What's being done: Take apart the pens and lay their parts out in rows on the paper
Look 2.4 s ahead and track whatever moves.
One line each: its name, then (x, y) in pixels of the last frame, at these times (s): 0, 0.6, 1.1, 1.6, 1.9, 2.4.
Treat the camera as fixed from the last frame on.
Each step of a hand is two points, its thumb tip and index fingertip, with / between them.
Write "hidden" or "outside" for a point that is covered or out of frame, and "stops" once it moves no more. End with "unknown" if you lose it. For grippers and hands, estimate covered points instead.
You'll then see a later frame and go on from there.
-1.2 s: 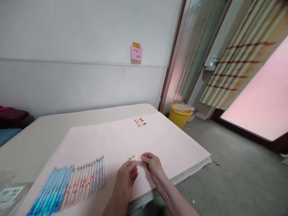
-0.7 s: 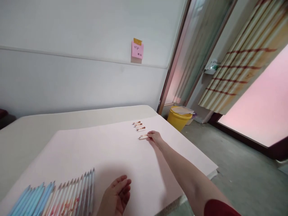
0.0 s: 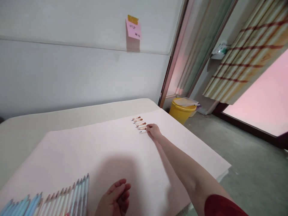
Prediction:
right hand: (147, 128)/(146, 127) (150, 134)/(150, 125) (150, 135)/(151, 125) (146, 134)/(142, 129) (141, 134)/(138, 130) (141, 131)/(141, 128)

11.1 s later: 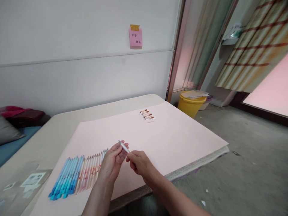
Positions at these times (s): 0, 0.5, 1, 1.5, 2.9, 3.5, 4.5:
pale blue and white pen: (127, 151) (127, 151) (127, 151) (127, 151) (128, 151) (125, 152) (133, 150)
left hand: (123, 147)/(123, 142) (123, 146)/(123, 144) (123, 146)/(122, 145) (124, 146)/(124, 146) (124, 146)/(125, 143) (119, 146)/(118, 146) (115, 146)/(114, 146)
right hand: (130, 156)/(128, 162) (130, 157)/(129, 163) (131, 157)/(129, 163) (130, 157)/(130, 164) (131, 156)/(130, 163) (130, 157)/(126, 160) (137, 152)/(136, 156)

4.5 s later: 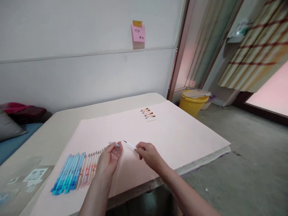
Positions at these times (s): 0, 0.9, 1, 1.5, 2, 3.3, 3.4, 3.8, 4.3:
pale blue pen grip section: (114, 144) (125, 145) (125, 145) (128, 147) (130, 148) (122, 150) (122, 150) (133, 153) hidden
left hand: (116, 144)/(115, 144) (125, 146)/(124, 144) (126, 146)/(125, 144) (129, 147)/(128, 145) (133, 148)/(131, 148) (123, 148)/(121, 147) (121, 147)/(120, 147) (131, 150)/(131, 149) (136, 151)/(135, 149)
right hand: (139, 150)/(137, 154) (138, 148)/(136, 153) (139, 148)/(137, 153) (139, 149)/(134, 151) (138, 150)/(133, 150) (141, 151)/(138, 149) (142, 149)/(140, 148) (141, 147)/(140, 146) (138, 150)/(135, 148)

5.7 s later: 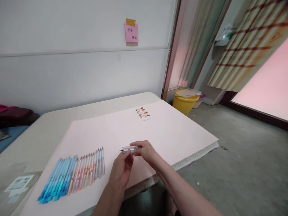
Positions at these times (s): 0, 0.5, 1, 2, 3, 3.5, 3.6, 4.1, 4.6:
pale blue and white pen: (130, 148) (132, 149) (132, 148) (150, 127) (149, 121) stops
right hand: (134, 151)/(130, 145) (136, 151)/(131, 145) (135, 147)/(134, 143) (153, 123)/(153, 124) (152, 118)/(151, 118) (154, 122)/(153, 119) (150, 122)/(150, 120) (145, 120)/(146, 121) (154, 123)/(152, 121)

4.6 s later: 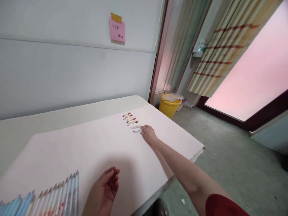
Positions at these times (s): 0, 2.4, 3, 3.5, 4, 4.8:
pale blue and white pen: (77, 192) hidden hidden (87, 178) (102, 177) (101, 184)
right hand: (143, 132)/(141, 128) outside/(111, 215) outside/(111, 212) (109, 207)/(107, 200) (108, 198)/(108, 186) (105, 211)/(100, 206)

